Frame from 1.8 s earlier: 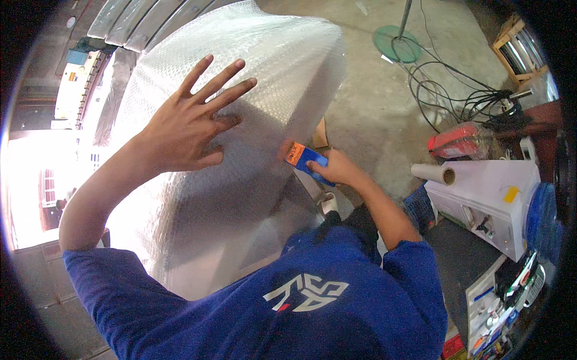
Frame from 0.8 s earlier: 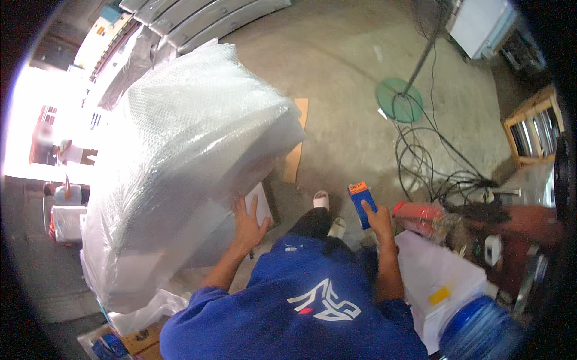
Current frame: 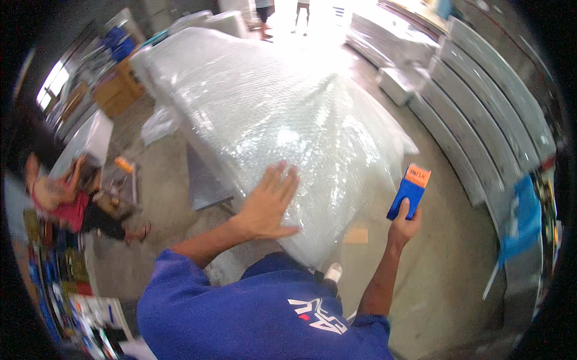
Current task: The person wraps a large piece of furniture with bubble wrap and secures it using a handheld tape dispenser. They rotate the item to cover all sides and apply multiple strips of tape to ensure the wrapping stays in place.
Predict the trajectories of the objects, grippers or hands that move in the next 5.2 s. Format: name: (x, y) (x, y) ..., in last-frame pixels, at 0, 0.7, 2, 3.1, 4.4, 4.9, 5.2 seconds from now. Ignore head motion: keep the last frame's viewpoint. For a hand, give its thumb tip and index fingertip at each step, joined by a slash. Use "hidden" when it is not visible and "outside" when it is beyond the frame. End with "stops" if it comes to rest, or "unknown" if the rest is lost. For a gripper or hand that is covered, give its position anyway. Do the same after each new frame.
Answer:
blue and orange tape dispenser: (410, 191) (274, 61) (288, 62) (374, 265) (336, 261) (333, 263) (330, 264)
large bubble wrap sheet: (284, 135) (284, 135) (290, 137) (309, 179) stops
left hand: (298, 225)/(293, 176) (303, 111)/(275, 93) (323, 264)/(322, 240) (346, 263)/(338, 248) (305, 217)/(309, 201) (316, 267)/(327, 235) (310, 263)/(323, 237)
right hand: (405, 197)/(404, 198) (275, 70)/(288, 59) (421, 150)/(421, 160) (386, 279)/(370, 263) (345, 270)/(340, 262) (340, 267)/(337, 267) (335, 268)/(329, 260)

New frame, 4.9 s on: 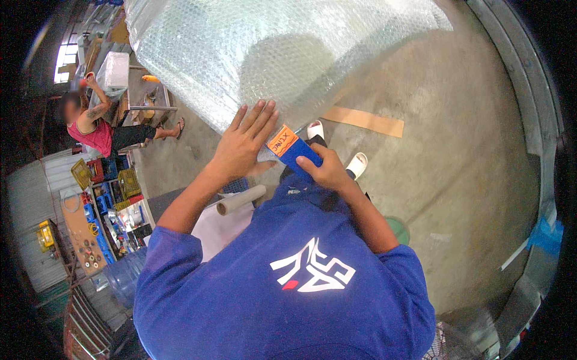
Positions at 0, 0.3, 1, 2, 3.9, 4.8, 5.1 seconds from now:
blue and orange tape dispenser: (293, 152) (299, 153) (303, 151) (342, 134) (374, 152) (366, 84) (373, 104)
left hand: (270, 154)/(276, 114) (267, 148)/(277, 116) (275, 151)/(293, 137) (343, 67)/(357, 55) (374, 116)/(368, 118) (324, 11)/outside (352, 83)/(368, 67)
right hand: (298, 159)/(304, 159) (302, 159)/(304, 147) (302, 153)/(306, 147) (350, 141)/(349, 133) (380, 162)/(380, 152) (371, 82)/(372, 94) (371, 97)/(377, 110)

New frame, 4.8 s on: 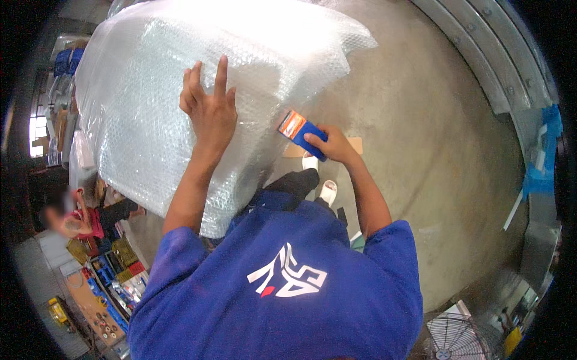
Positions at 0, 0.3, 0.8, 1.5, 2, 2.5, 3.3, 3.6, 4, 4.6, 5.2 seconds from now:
blue and orange tape dispenser: (303, 134) (317, 147) (362, 119) (99, 74) (103, 66) (103, 66) (103, 66) (103, 66) (103, 66) (97, 75) (339, 98)
large bubble wrap sheet: (198, 103) (198, 103) (198, 103) (198, 103) (214, 80) (212, 73) (209, 85) (209, 87) (205, 81) (179, 89) (201, 82)
left hand: (236, 91)/(233, 62) (286, 144)/(298, 121) (292, 160)/(301, 142) (147, 100)/(115, 97) (142, 94)/(111, 97) (274, 113)/(237, 79) (278, 115)/(278, 81) (279, 119)/(294, 107) (280, 141)/(291, 120) (289, 145)/(298, 125) (273, 142)/(284, 122)
right hand: (304, 136)/(311, 142) (312, 144)/(322, 151) (360, 119)/(365, 125) (106, 76)/(100, 56) (353, 62)/(323, 70) (331, 64)/(316, 67) (314, 93)/(305, 93) (301, 110)/(290, 113) (296, 115)/(296, 123) (100, 89)/(102, 61) (358, 76)/(345, 72)

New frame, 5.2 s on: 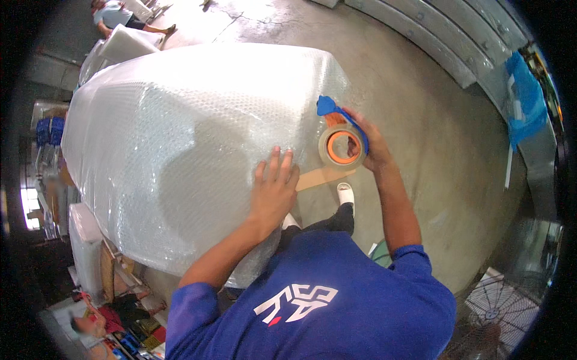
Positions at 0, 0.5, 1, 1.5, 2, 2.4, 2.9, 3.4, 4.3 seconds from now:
blue and orange tape dispenser: (341, 135) (320, 170) (306, 218) (333, 216) (310, 168) (305, 223) (334, 228) (345, 160) (314, 177)
left hand: (290, 189)/(296, 168) (283, 192)/(292, 170) (298, 213)/(293, 182) (280, 224)/(282, 190) (276, 253)/(272, 240) (304, 216)/(310, 173) (277, 228)/(281, 195) (293, 166)/(295, 130) (285, 167)/(294, 144)
right hand: (355, 111)/(340, 108) (325, 155)/(315, 147) (302, 212)/(295, 196) (325, 221)/(319, 206) (317, 162)/(311, 151) (303, 214)/(298, 199) (323, 234)/(322, 221) (351, 160)/(349, 145) (313, 179)/(308, 165)

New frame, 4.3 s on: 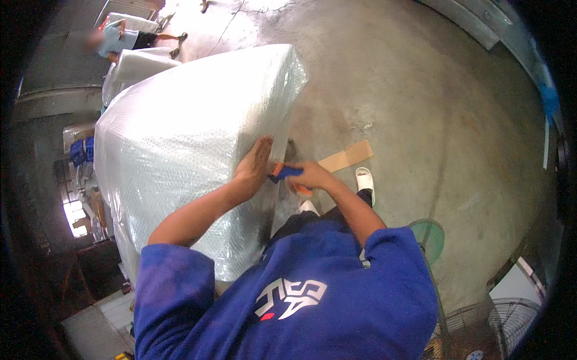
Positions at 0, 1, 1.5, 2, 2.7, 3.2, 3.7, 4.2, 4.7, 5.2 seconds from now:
blue and orange tape dispenser: (292, 178) (302, 123) (288, 140) (338, 167) (300, 123) (348, 120) (331, 108) (355, 89) (367, 107) (289, 94)
left hand: (262, 172)/(269, 147) (284, 108)/(283, 97) (283, 107)/(284, 97) (295, 83)/(298, 75) (289, 82)/(310, 65) (322, 104)/(332, 104) (314, 93)/(316, 96) (323, 122)/(332, 114) (355, 78)/(360, 78) (266, 76)/(270, 68)
right hand: (290, 181)/(288, 165) (303, 140)/(304, 115) (296, 155)/(288, 135) (331, 163)/(329, 155) (306, 136)/(300, 116) (343, 142)/(356, 122) (326, 132)/(340, 104) (352, 88)/(369, 85) (360, 126)/(382, 100) (296, 113)/(296, 86)

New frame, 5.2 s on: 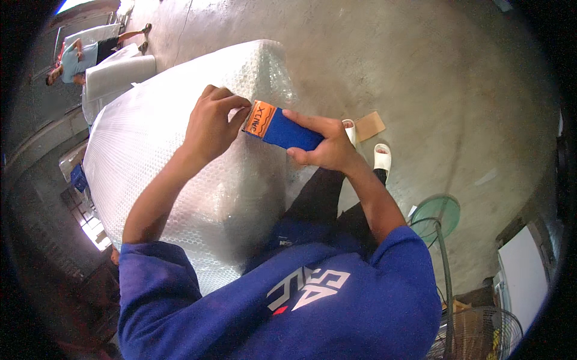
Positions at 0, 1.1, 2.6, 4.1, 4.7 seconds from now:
blue and orange tape dispenser: (281, 128) (330, 159) (297, 108) (280, 163) (271, 274)
left hand: (241, 107)/(243, 91) (262, 121)/(274, 104) (265, 109)/(278, 79) (264, 61)/(260, 32) (253, 211)/(255, 181)
right hand: (295, 154)/(288, 113) (327, 165)/(324, 152) (306, 127)/(293, 101) (291, 144)/(280, 148) (271, 268)/(269, 264)

